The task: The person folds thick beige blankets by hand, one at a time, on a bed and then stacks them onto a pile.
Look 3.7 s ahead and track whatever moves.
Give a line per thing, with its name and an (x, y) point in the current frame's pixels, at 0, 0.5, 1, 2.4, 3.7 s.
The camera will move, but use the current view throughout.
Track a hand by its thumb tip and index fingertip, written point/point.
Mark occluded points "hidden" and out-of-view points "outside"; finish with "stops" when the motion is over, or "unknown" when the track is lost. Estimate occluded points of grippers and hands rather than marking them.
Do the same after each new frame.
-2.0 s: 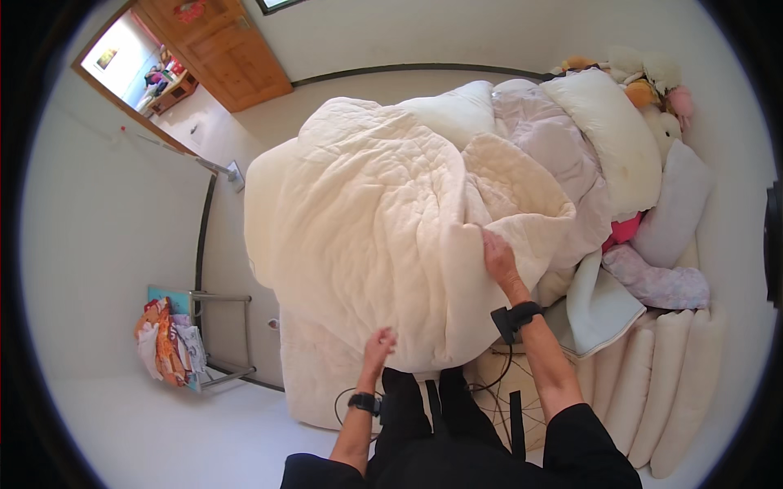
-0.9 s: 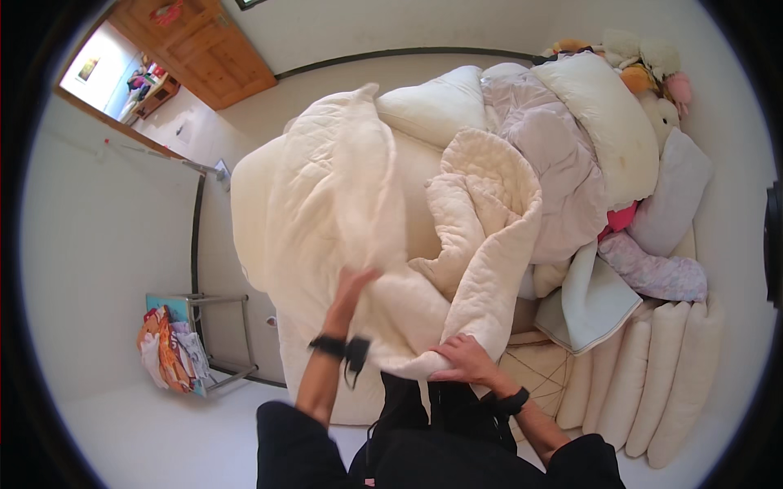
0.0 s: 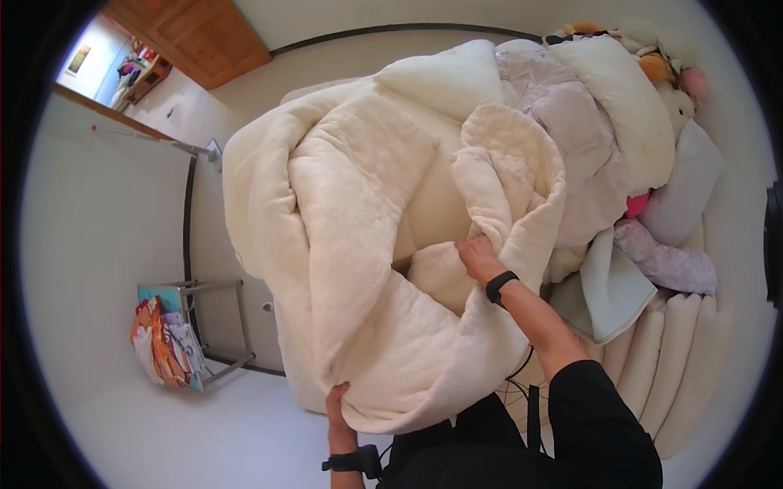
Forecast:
thick beige blanket: (379, 263) (427, 346) (620, 208) (425, 236) (485, 282)
left hand: (347, 387)/(351, 368) (139, 372)/(134, 281) (310, 306)/(297, 283) (306, 300)/(312, 305) (367, 462)/(353, 455)
right hand: (465, 262)/(457, 248) (643, 253)/(662, 217) unknown

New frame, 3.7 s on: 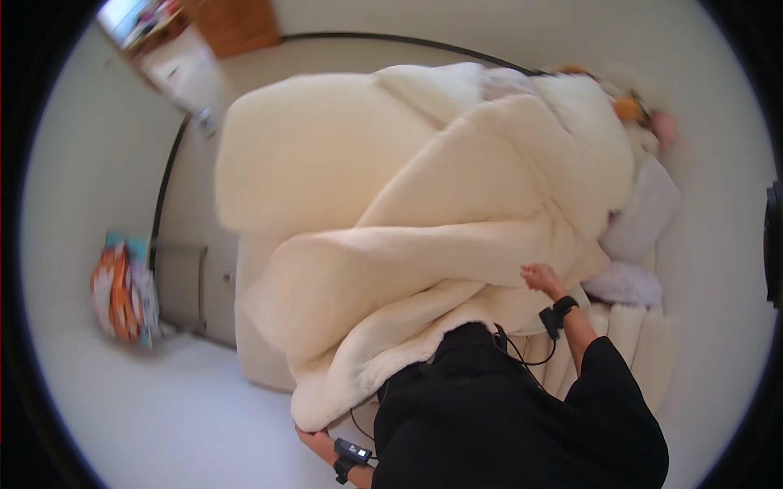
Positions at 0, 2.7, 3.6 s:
thick beige blanket: (447, 251) (479, 216) (426, 145)
left hand: (315, 420)/(301, 412) (243, 368)/(246, 357) (67, 138)/(84, 123)
right hand: (519, 271)/(518, 269) (561, 284)/(558, 276) outside

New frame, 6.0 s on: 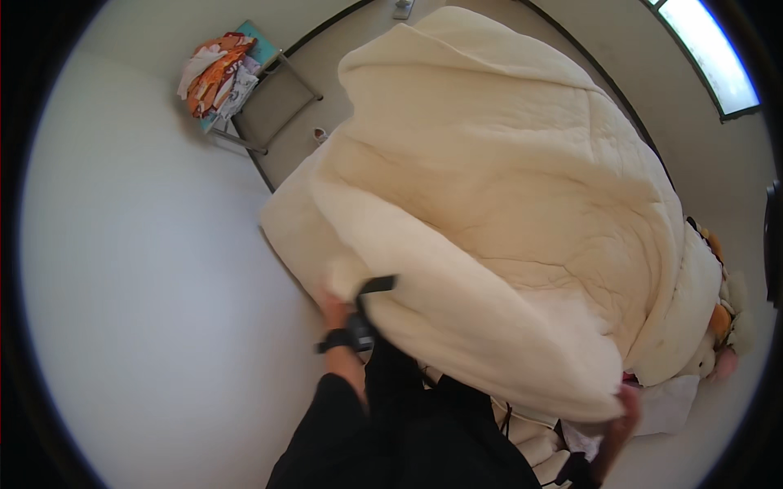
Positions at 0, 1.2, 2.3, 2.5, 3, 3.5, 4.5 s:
thick beige blanket: (495, 220) (529, 264) (474, 341) (452, 314) (415, 258) (438, 213) (547, 191)
left hand: (341, 294)/(334, 279) (201, 208)/(208, 185) (187, 286)/(197, 271) (208, 297)/(203, 278) (252, 306)/(253, 298) (255, 244)/(259, 239) (487, 213)/(492, 203)
right hand: (611, 405)/(618, 388) (497, 395)/(497, 373) (459, 431)/(461, 427) (450, 436)/(450, 429) (496, 452)/(509, 446) (603, 439)/(615, 424) (537, 249)/(529, 250)

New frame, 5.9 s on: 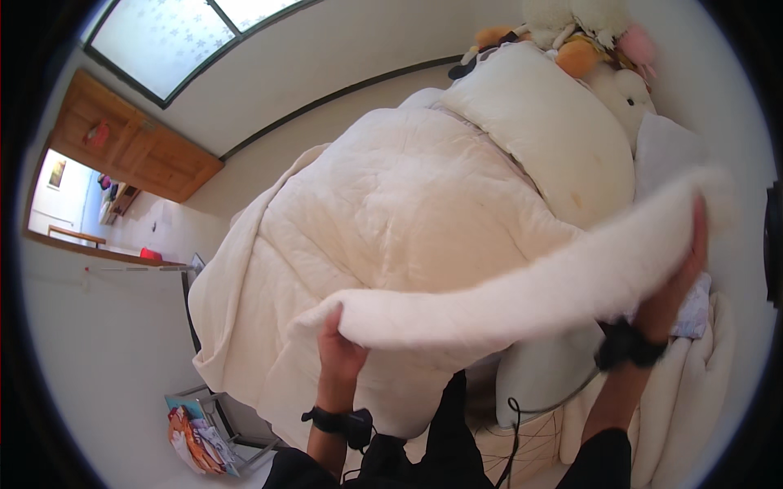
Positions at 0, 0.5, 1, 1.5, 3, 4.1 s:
thick beige blanket: (410, 251) (395, 240) (359, 245) (355, 240) (395, 281) (451, 263)
left hand: (336, 304)/(356, 291) (385, 283)/(364, 262) (290, 240)/(278, 229) (232, 256)/(229, 251) (246, 426)/(239, 413) (300, 454)/(295, 446)
right hand: (661, 227)/(683, 198) (479, 220)/(488, 206) (438, 210)/(446, 205) (438, 210)/(447, 203) (506, 195)/(507, 179) (568, 259)/(582, 257)

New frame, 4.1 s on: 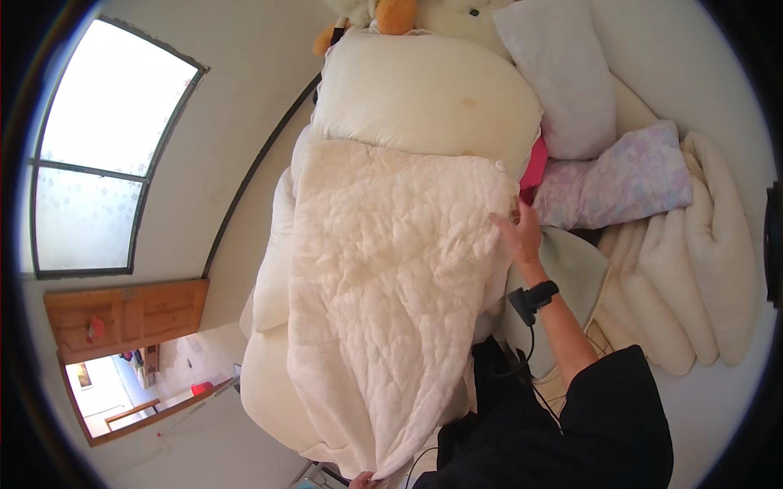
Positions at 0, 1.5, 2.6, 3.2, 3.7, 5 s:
thick beige blanket: (391, 281) (388, 285) (370, 440) (387, 453) (387, 445) outside
left hand: (378, 479)/(372, 474) (429, 453)/(419, 450) (443, 463)/(452, 460) (449, 438)/(461, 420) (446, 452)/(445, 437) (461, 480)/(457, 470)
right hand: (494, 215)/(511, 202) (447, 176)/(438, 156) (362, 427)/(355, 414) (342, 475)/(344, 460) (343, 475)/(335, 457) outside

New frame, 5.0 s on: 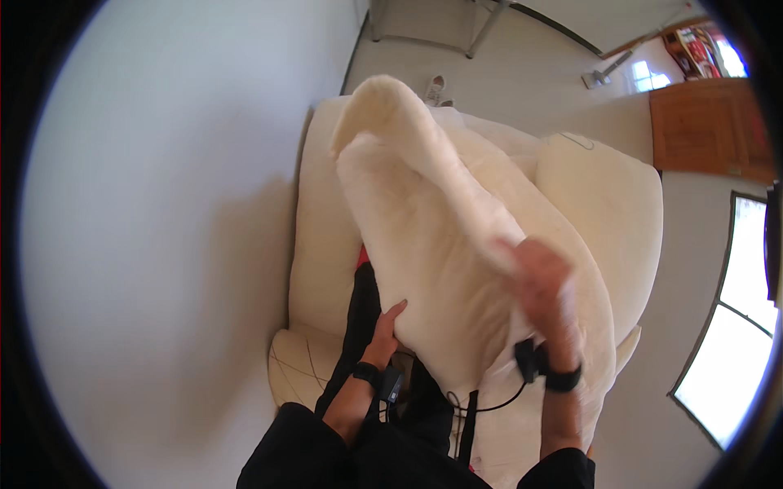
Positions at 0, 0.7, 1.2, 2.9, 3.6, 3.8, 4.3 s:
thick beige blanket: (489, 269) (472, 256) (479, 259) (501, 224) (528, 335) (538, 333) (541, 329)
left hand: (405, 304)/(413, 297) (406, 306)/(413, 301) (407, 308)/(412, 299) (443, 196)/(450, 172) (436, 333)/(452, 335) (430, 334)/(448, 335) (429, 350)/(446, 349)
right hand: (501, 268)/(493, 244) (489, 251)/(497, 228) (396, 289)/(398, 270) (406, 295)/(410, 265) (549, 332)/(560, 326) (535, 279)/(563, 267) (572, 328)/(572, 330)

